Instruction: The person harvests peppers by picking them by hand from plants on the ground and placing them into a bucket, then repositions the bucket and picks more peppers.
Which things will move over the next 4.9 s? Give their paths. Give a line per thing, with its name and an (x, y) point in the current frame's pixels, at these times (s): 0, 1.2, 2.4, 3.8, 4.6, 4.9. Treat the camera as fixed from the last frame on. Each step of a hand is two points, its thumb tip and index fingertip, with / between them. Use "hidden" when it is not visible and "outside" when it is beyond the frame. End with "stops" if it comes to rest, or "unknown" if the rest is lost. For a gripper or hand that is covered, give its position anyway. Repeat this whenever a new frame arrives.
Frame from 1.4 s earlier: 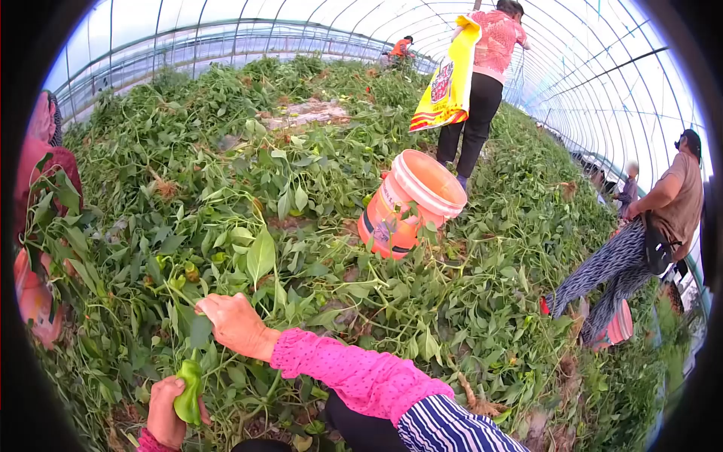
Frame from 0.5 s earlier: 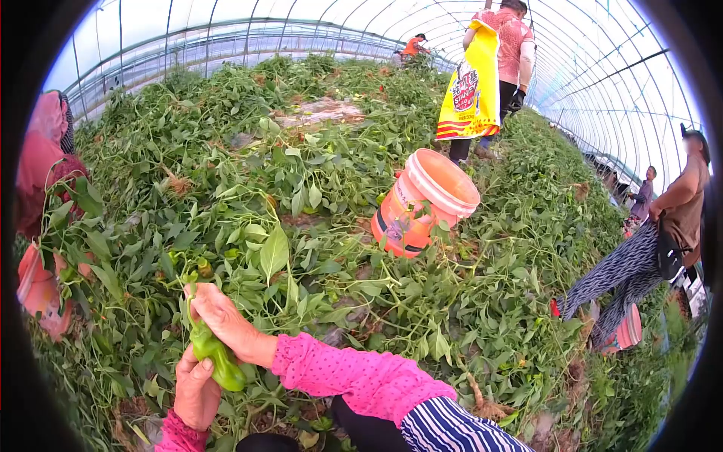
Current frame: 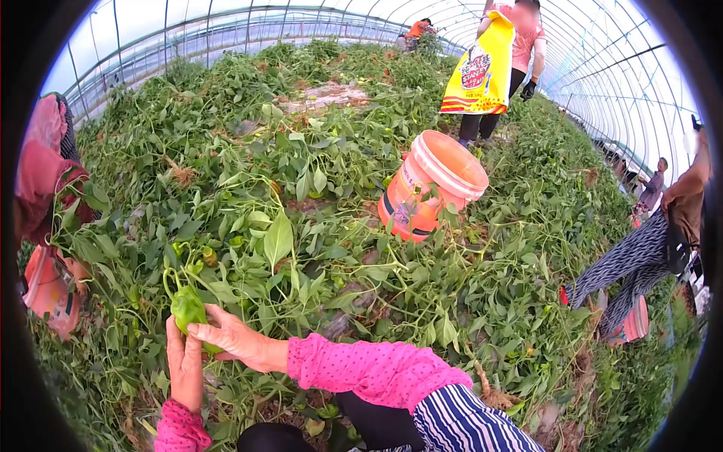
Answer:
uprooted pepper plant: (232, 292) (232, 292) (225, 342) (149, 323) (240, 359) (264, 364)
pale wrinkled pepper: hidden hidden hidden (172, 192) (214, 269) (244, 295)
left hand: (189, 331)/(176, 306) (195, 370)/(194, 363) (244, 395)/(234, 398) (122, 358)/(125, 357) (268, 411)/(254, 408) (289, 432)/(269, 424)
right hand: (195, 326)/(192, 311) (240, 369)/(235, 351) (254, 335)/(252, 332) (293, 310)/(290, 308) (254, 363)/(246, 355) (287, 371)/(281, 367)

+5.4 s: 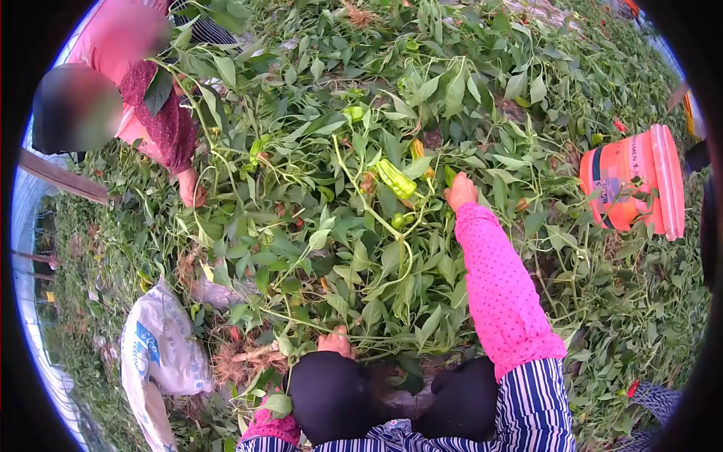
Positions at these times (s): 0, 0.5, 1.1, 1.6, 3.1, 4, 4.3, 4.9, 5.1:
uprooted pepper plant: (373, 254) (381, 259) (384, 253) (372, 229) (381, 210) stops
slender green pepper: (451, 176) (556, 176) (690, 207) (621, 267) hidden hidden hidden hidden hidden
leafy pepper branch: hidden hidden hidden (523, 262) (523, 262) (564, 260) (566, 237) (622, 255) (622, 255)
plump green pepper: hidden hidden hidden hidden hidden (545, 296) (564, 282) (585, 333) (538, 324)
pale wrinkled pepper: (395, 179) (398, 179) (394, 173) (371, 155) (363, 134) stops
left hand: (352, 350)/(343, 329) (350, 343)/(343, 324) (346, 328)/(340, 321) (329, 338)/(327, 312) (490, 329)/(491, 305) (503, 310)/(483, 328) (480, 280)/(464, 309) (526, 356)/(528, 319) (524, 352)/(523, 335)
right hand: (447, 185)/(459, 179) (562, 176)/(545, 180) (685, 205)/(674, 200) (611, 260)/(599, 257) (514, 276)/(522, 264) (549, 260)/(541, 268) (591, 248)/(588, 259) (613, 290)/(599, 291) (579, 288)/(563, 287)

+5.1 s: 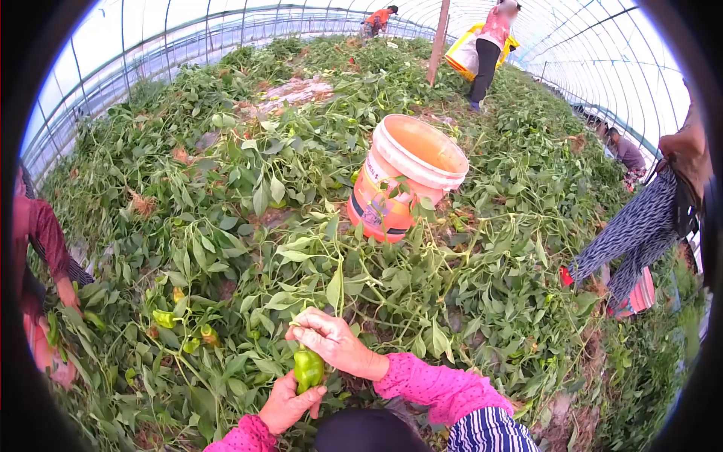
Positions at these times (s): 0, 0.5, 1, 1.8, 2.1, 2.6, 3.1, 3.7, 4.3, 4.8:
uprooted pepper plant: (190, 362) (190, 362) (180, 358) (202, 373) (218, 367) (219, 369) (219, 372) (224, 369) (238, 361) (236, 356)
plump green pepper: (307, 371) (418, 118) hidden hidden hidden hidden hidden hidden hidden hidden
pale wrinkled pepper: (165, 319) (165, 319) (165, 319) (212, 328) (260, 320) (323, 275) hidden hidden hidden hidden
left hand: (325, 392)/(323, 381) (230, 383)/(233, 384) (180, 361)/(182, 361) (234, 377)/(232, 375) (254, 378)/(253, 375) (257, 383)/(250, 379) (262, 388)/(256, 383) (269, 392)/(262, 385) (279, 396)/(271, 387) (271, 389)/(263, 381)
right hand: (302, 331)/(298, 337) (450, 128)/(438, 132) (285, 327)/(281, 330) (218, 340)/(219, 322) (253, 316)/(257, 320) (325, 267)/(324, 267) (291, 226)/(291, 229) (228, 350)/(219, 334) (255, 281)/(259, 295) (238, 277)/(251, 285)

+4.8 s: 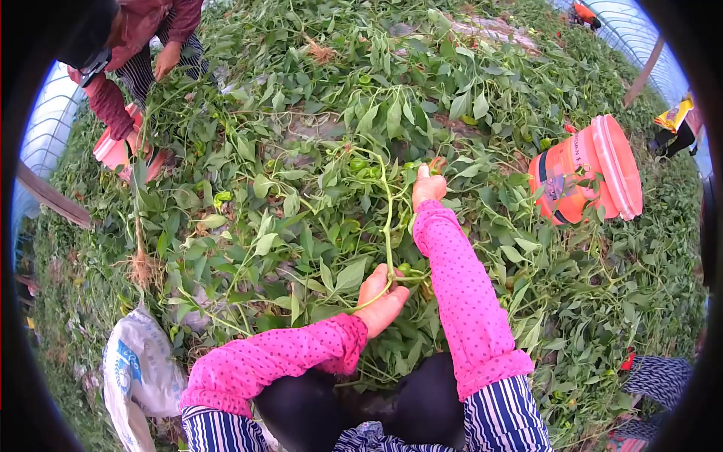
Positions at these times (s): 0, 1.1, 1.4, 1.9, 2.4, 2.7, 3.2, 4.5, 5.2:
uprooted pepper plant: (387, 237) (382, 253) (387, 253) (375, 243) (355, 240) (364, 238) (402, 236) (422, 228) (419, 241)
pair of green peppers: hidden (398, 231) (405, 229) (449, 213) (493, 197) (520, 176) (650, 144) hidden hidden
left hand: (402, 290)/(399, 277) (406, 315)/(404, 295) (407, 318)/(406, 297) (399, 298)/(396, 282) (387, 296)/(381, 280) (390, 298)/(380, 274) (370, 207)/(371, 213) (435, 253)/(425, 244) (433, 261)/(425, 252)
right hand: (421, 163)/(426, 177) (423, 233)/(426, 231) (402, 231)/(399, 222) (445, 197)/(439, 186) (492, 173)/(493, 177) (545, 163)/(537, 169) (667, 155)/(658, 151) (463, 271)/(461, 260) (503, 225)/(496, 227)

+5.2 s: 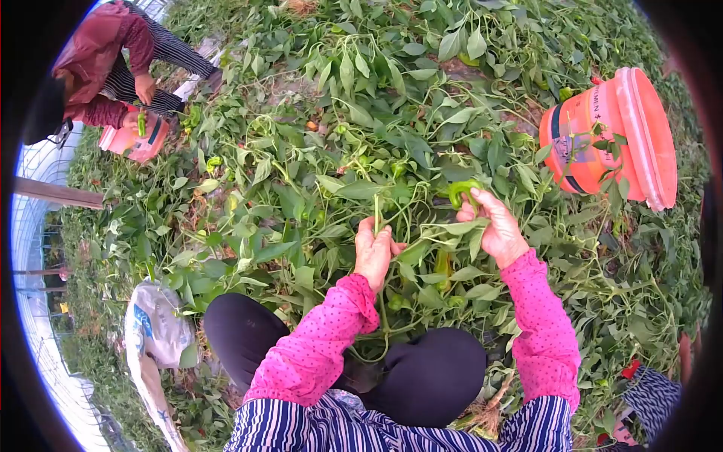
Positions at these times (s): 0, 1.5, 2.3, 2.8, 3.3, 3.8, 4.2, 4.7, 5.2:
uprooted pepper plant: (377, 203) (365, 216) (358, 216) (356, 213) (361, 212) (362, 210) (346, 218) (396, 231) (382, 225)
light green pepper: hidden hidden (469, 203) (530, 210) (519, 224) (571, 239) (664, 147) hidden hidden
left hand: (387, 228)/(383, 217) (370, 245)/(368, 233) (364, 249)/(361, 235) (361, 246)/(358, 234) (363, 243)/(361, 232) (362, 243)/(361, 231) (358, 251)/(356, 234) (383, 290)/(382, 264) (376, 276)/(381, 254)
right hand: (475, 192)/(468, 193) (556, 122)/(556, 120) (474, 213)/(472, 185) (529, 227)/(525, 180) (532, 242)/(543, 197) (601, 238)/(593, 210) (604, 144)/(579, 136) (457, 234)/(454, 216) (425, 275)/(409, 212)

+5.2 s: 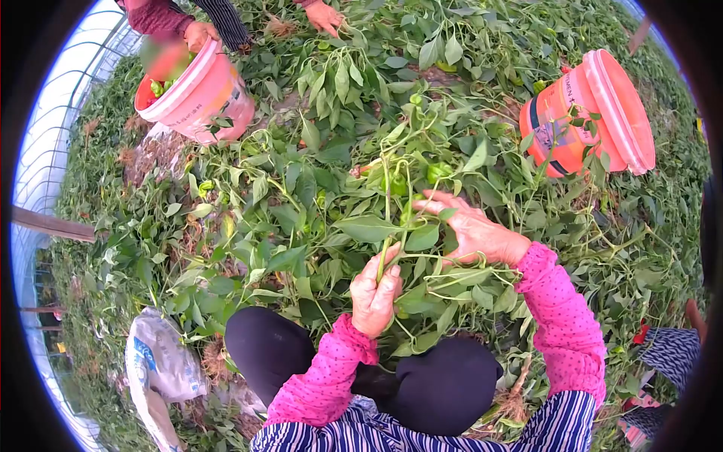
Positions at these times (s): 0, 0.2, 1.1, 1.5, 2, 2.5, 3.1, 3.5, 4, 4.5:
uprooted pepper plant: (393, 220) (394, 221) (388, 218) (356, 206) (370, 203) (380, 207) (388, 204) (416, 210) (421, 226) (440, 222)
small green pepper: hidden hidden hidden (490, 177) (480, 226) hidden hidden hidden hidden hidden
left hand: (395, 268)/(396, 248) (395, 269)/(399, 247) (397, 247)/(406, 236) (357, 237)/(371, 223) (377, 229)/(380, 215) (402, 243)/(391, 220) (397, 246)/(396, 243) (415, 264)/(410, 252) (438, 276)/(436, 264) (451, 285)/(451, 272)
right hand: (440, 264)/(418, 205) (411, 259)/(401, 214) (438, 184)/(436, 177) (483, 152)/(479, 155) (475, 195)/(466, 215) (408, 283)/(417, 280) (428, 238)/(432, 235) (624, 100)/(627, 98) (422, 179)/(420, 171) (472, 159)/(478, 149)

